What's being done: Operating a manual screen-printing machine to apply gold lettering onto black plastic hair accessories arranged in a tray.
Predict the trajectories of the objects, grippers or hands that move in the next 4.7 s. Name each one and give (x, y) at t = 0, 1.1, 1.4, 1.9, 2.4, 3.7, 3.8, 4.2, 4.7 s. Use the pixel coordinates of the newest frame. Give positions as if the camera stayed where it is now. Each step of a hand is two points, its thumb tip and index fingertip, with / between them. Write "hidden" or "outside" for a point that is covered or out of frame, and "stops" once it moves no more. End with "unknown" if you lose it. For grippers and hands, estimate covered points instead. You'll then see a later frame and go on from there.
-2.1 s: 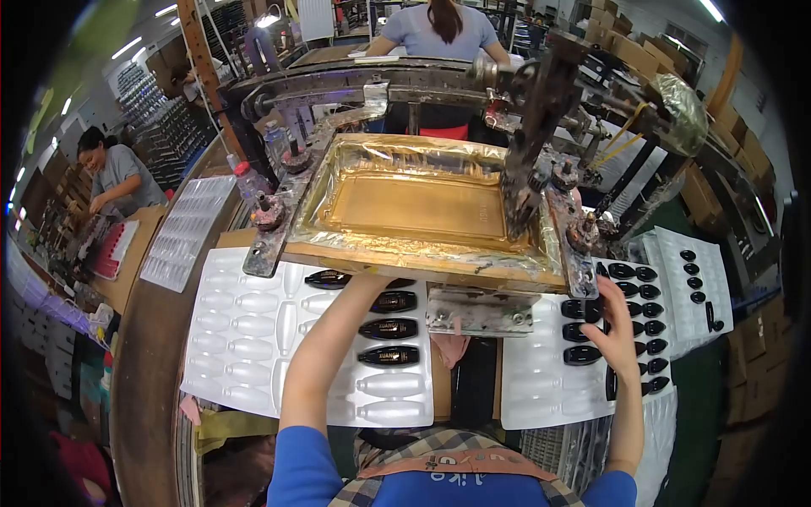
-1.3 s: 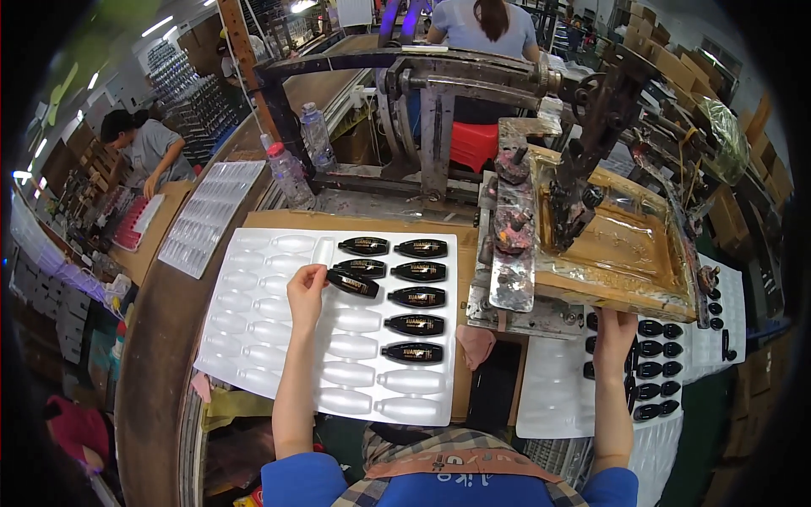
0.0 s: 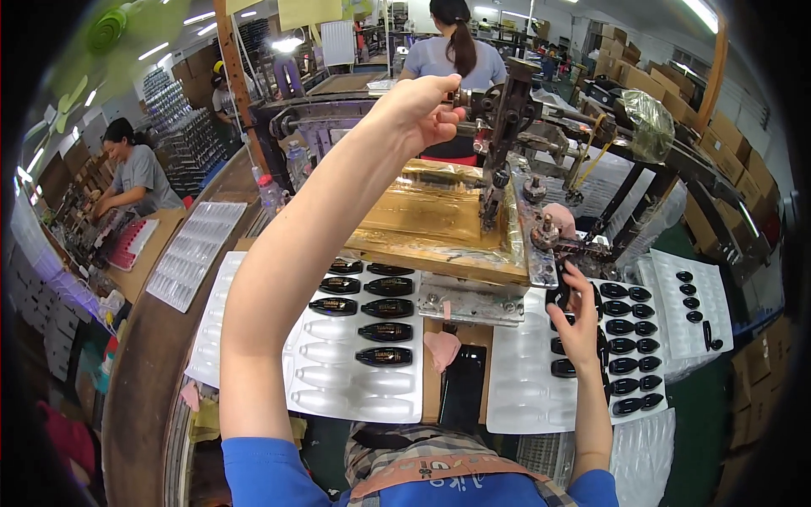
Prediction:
black oval hair clip: hidden hidden hidden hidden (373, 311) (382, 366) stops
black oval hair clip: (563, 368) (563, 367) (563, 367) (561, 311) hidden hidden hidden (368, 383) (382, 393)
black oval hair clip: (523, 283) (523, 283) (523, 283) (523, 283) (523, 283) (523, 283) (523, 283) (542, 303) (553, 315)
left hand: (458, 78)/(454, 94) (328, 417)/(348, 379) (334, 410)/(349, 374) (415, 258)/(417, 241) (341, 294)/(342, 294) (417, 226)/(423, 216) (401, 221)/(406, 210) (336, 373)/(338, 370) (345, 386)/(341, 377)
right hand: (549, 308)/(564, 278) (543, 342)/(560, 311) (564, 382)/(576, 353) (554, 322)/(569, 285) (493, 306)/(503, 290) (505, 300)/(513, 278) (482, 300)/(490, 277) (512, 308)/(521, 300) (568, 339)/(572, 309)

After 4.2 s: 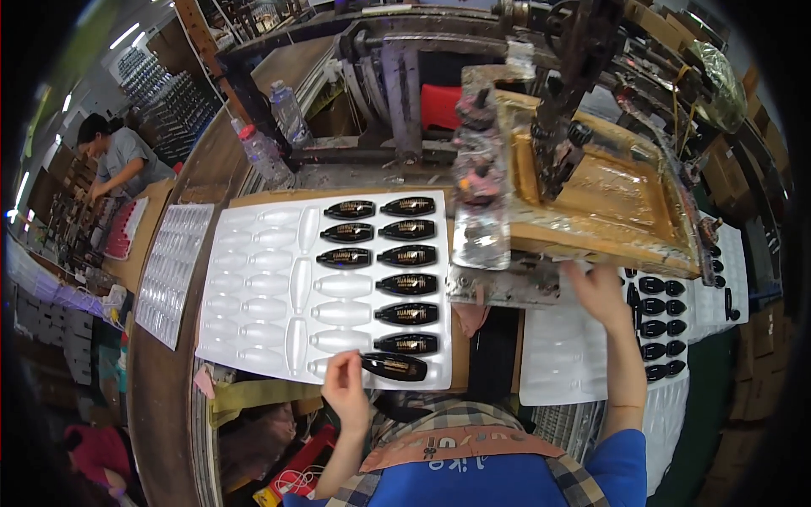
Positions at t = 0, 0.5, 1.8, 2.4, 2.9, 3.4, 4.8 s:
black oval hair clip: (394, 366) (411, 372) stops
black oval hair clip: (606, 286) (599, 283) hidden hidden hidden (341, 306) (334, 316)
black oval hair clip: hidden (595, 263) (599, 263) hidden hidden hidden (338, 316)
left hand: (357, 355)/(358, 351) (368, 369)/(362, 360) (305, 268)/(308, 269) (359, 232)/(353, 223) (392, 175)/(401, 169) (310, 295)/(314, 298) (300, 315)/(303, 314)
right hand: (560, 275)/(566, 264) (606, 302)/(613, 270) (597, 254)/(599, 240) (606, 269)/(617, 250) (532, 266)/(540, 226) (581, 241)/(581, 226) (613, 259)/(617, 246)

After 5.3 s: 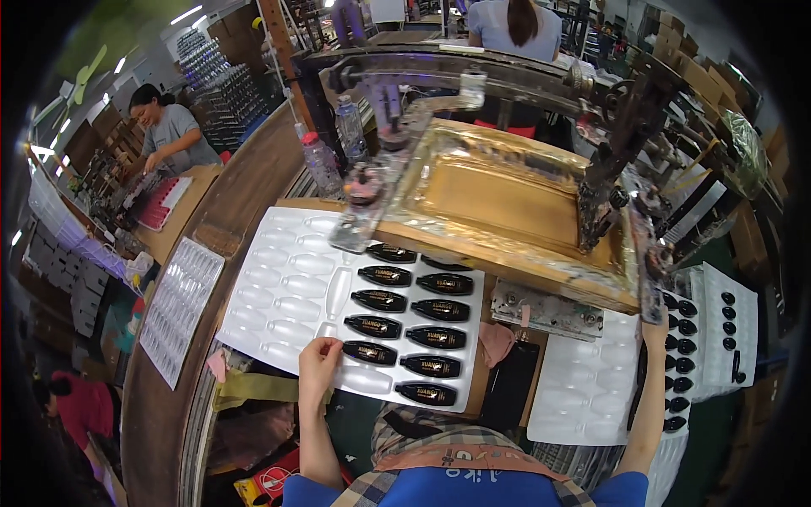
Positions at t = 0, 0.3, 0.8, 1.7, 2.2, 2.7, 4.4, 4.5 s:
black oval hair clip: hidden hidden hidden hidden hidden (379, 222) (353, 242) (353, 242)
black oval hair clip: (652, 362) (652, 362) (652, 362) (647, 358) (625, 319) hidden hidden hidden
left hand: (337, 344)/(336, 343) (430, 279)/(433, 266) (457, 211)/(464, 206) (327, 368)/(324, 363) (500, 239)/(497, 230) (347, 208)/(351, 203) (460, 211)/(460, 195) (451, 210)/(452, 195)
right hand: (646, 308)/(659, 293) (654, 306)/(655, 294) (547, 304)/(565, 272) (642, 372)/(659, 358) (625, 322)/(627, 302) (549, 307)/(561, 282) (574, 314)/(584, 284) (566, 311)/(578, 281)

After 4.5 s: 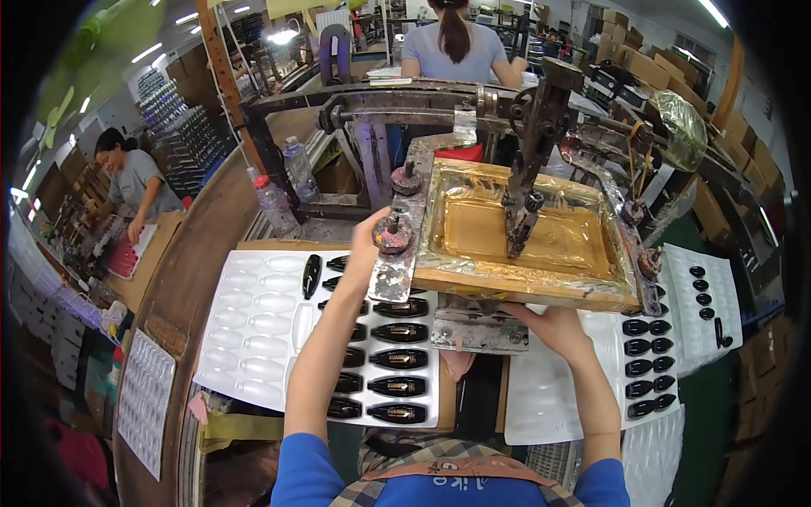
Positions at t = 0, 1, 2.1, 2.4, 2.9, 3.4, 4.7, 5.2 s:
black oval hair clip: hidden hidden hidden (287, 355) (298, 378) stops
black oval hair clip: (640, 389) (637, 389) hidden hidden hidden hidden (285, 262) (281, 261)
black oval hair clip: (639, 368) (639, 368) (639, 368) (639, 368) (635, 363) (635, 348) hidden hidden
left hand: (394, 236)/(394, 223) (298, 352)/(297, 345) (395, 240)/(395, 232) (259, 367)/(257, 360) (292, 408)/(286, 406) (367, 310)/(368, 295) (268, 254)/(263, 266) (320, 226)/(322, 224)
right hand: (518, 315)/(527, 285) (629, 399)/(649, 383) (510, 309)/(521, 279) (519, 320)/(527, 293) (627, 358)/(646, 344) (639, 348)/(642, 336) (627, 340)/(642, 331) (636, 340)/(643, 329)

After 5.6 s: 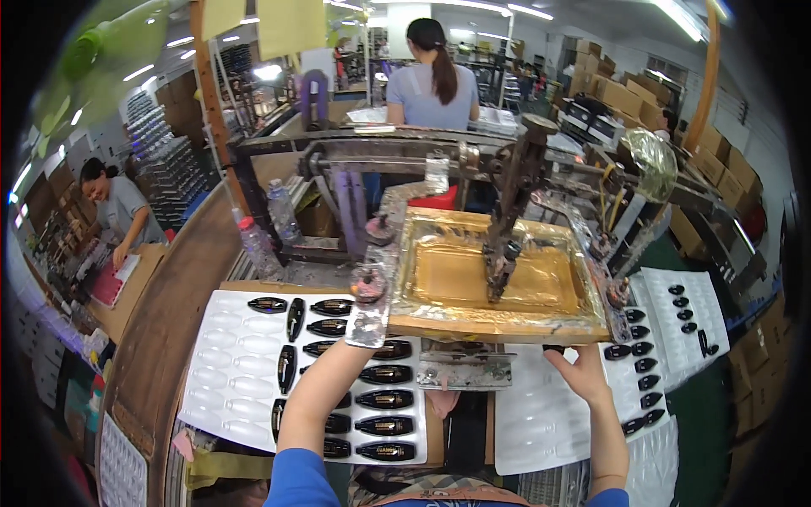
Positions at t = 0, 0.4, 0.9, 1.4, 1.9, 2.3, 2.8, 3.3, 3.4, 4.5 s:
black oval hair clip: hidden (347, 307) (264, 312) (262, 323) stops
black oval hair clip: (555, 349) (490, 349) hidden hidden hidden hidden (365, 287) (247, 341) (249, 342) (259, 347)
black oval hair clip: (617, 352) (617, 352) (617, 352) (619, 354) (620, 351) (616, 356) (565, 351) (485, 340) (483, 340) (491, 337)
left hand: (427, 260)/(434, 256) (324, 276)/(328, 267) (238, 302)/(237, 299) (239, 311)/(239, 310) (392, 324)/(393, 305) (417, 317)/(420, 298) (360, 272)/(366, 265) (226, 326)/(231, 331) (229, 326)/(234, 337) (235, 326)/(236, 341)
right hand: (549, 352)/(557, 331) (477, 356)/(488, 332) (563, 353)/(569, 333) (608, 358)/(625, 342) (611, 352)/(626, 342) (616, 356)/(620, 346) (506, 352)/(514, 325) (478, 351)/(485, 325) stops

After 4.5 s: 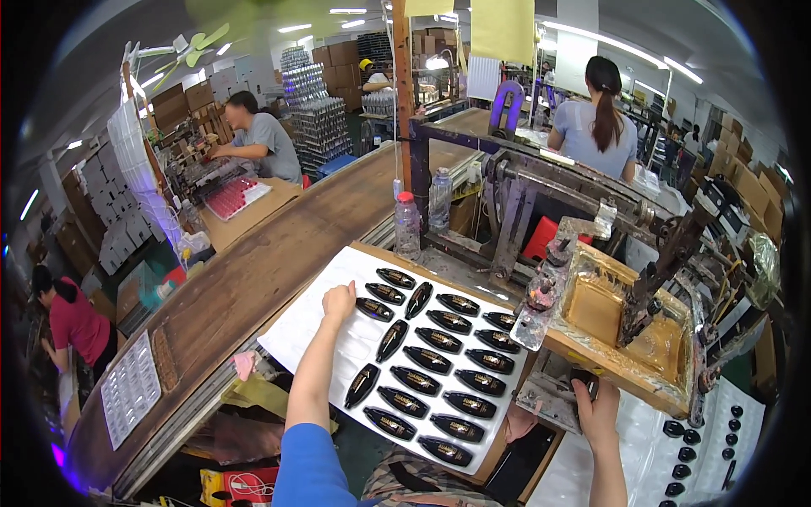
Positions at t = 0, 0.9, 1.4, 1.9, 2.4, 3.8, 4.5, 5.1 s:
black oval hair clip: (584, 382) hidden hidden hidden hidden (356, 324) stops
black oval hair clip: hidden outside (656, 493) (656, 418) hidden hidden hidden hidden
left hand: (353, 283)/(346, 296) (343, 282)/(342, 299) (415, 282)/(415, 275) (548, 298)/(555, 282) (489, 279)/(494, 265) (329, 312)/(330, 305) stops
right hand: (575, 388)/(589, 370) outside (647, 500)/(657, 491) (629, 444)/(652, 416) (574, 391)/(590, 364) (558, 398)/(576, 375) outside outside

